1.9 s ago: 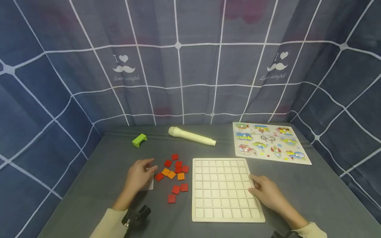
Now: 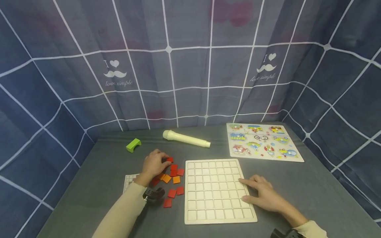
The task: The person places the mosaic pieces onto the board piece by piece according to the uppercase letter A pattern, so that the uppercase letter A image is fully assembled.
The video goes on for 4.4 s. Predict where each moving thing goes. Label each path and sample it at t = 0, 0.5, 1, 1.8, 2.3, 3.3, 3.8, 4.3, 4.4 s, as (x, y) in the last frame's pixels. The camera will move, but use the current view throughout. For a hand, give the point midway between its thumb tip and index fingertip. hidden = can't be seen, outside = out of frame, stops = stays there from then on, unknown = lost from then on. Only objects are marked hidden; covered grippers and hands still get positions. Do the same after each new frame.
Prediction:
red square mosaic tile: (170, 160) (186, 161) (207, 162) (211, 162) stops
left hand: (168, 162) (187, 163) (206, 164) (211, 165) (211, 166) (212, 166) (206, 167) (165, 178) (164, 178)

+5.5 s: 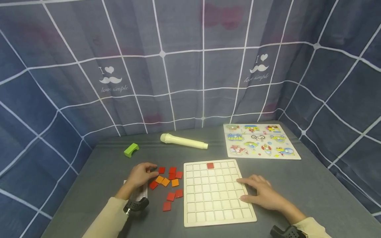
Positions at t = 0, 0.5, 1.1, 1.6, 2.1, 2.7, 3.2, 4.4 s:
red square mosaic tile: (161, 170) (161, 170) (162, 170) (169, 168) (187, 171) (207, 173) (212, 173) (219, 171)
left hand: (155, 172) (158, 172) (158, 172) (166, 171) (185, 174) (206, 177) (211, 176) (218, 174)

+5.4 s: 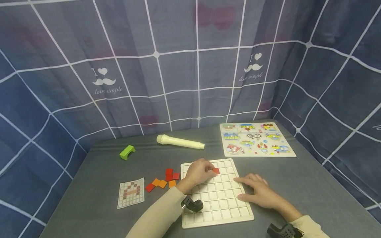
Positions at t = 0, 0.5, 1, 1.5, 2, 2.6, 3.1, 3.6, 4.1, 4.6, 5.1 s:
red square mosaic tile: (169, 172) (169, 172) (169, 172) (169, 172) (169, 172) (170, 168) (170, 167) (171, 167) (170, 167) (173, 167) (185, 169)
left hand: (215, 173) (213, 172) (174, 170) (157, 175) (163, 172) (166, 170) (166, 169) (167, 169) (167, 169) (170, 169) (182, 171)

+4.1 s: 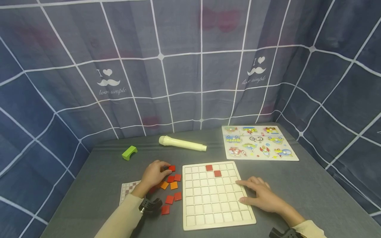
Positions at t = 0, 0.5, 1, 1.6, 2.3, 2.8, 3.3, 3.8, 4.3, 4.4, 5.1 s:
red square mosaic tile: (172, 169) (175, 168) (187, 170) (198, 173) (202, 174) stops
left hand: (169, 170) (172, 171) (184, 173) (196, 175) (200, 177) (201, 176) (201, 176) (202, 177) (201, 177) (201, 177) (163, 175)

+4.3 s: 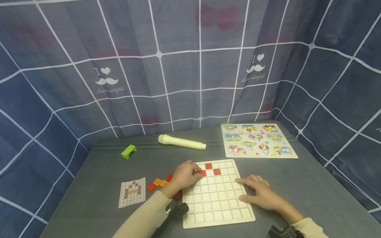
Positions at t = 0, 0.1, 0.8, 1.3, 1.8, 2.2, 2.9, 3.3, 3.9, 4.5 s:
red square mosaic tile: (151, 187) (151, 187) (151, 187) (151, 187) (151, 187) (151, 187) (151, 187) (150, 187) (152, 186) (169, 184)
left hand: (201, 176) (201, 176) (162, 174) (150, 188) (149, 190) (148, 191) (146, 192) (145, 192) (148, 191) (166, 188)

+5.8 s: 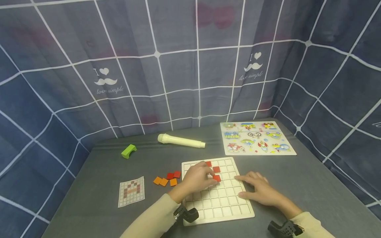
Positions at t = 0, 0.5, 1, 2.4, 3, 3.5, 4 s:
red square mosaic tile: (217, 178) (223, 177) (224, 176) stops
left hand: (215, 182) (221, 180) stops

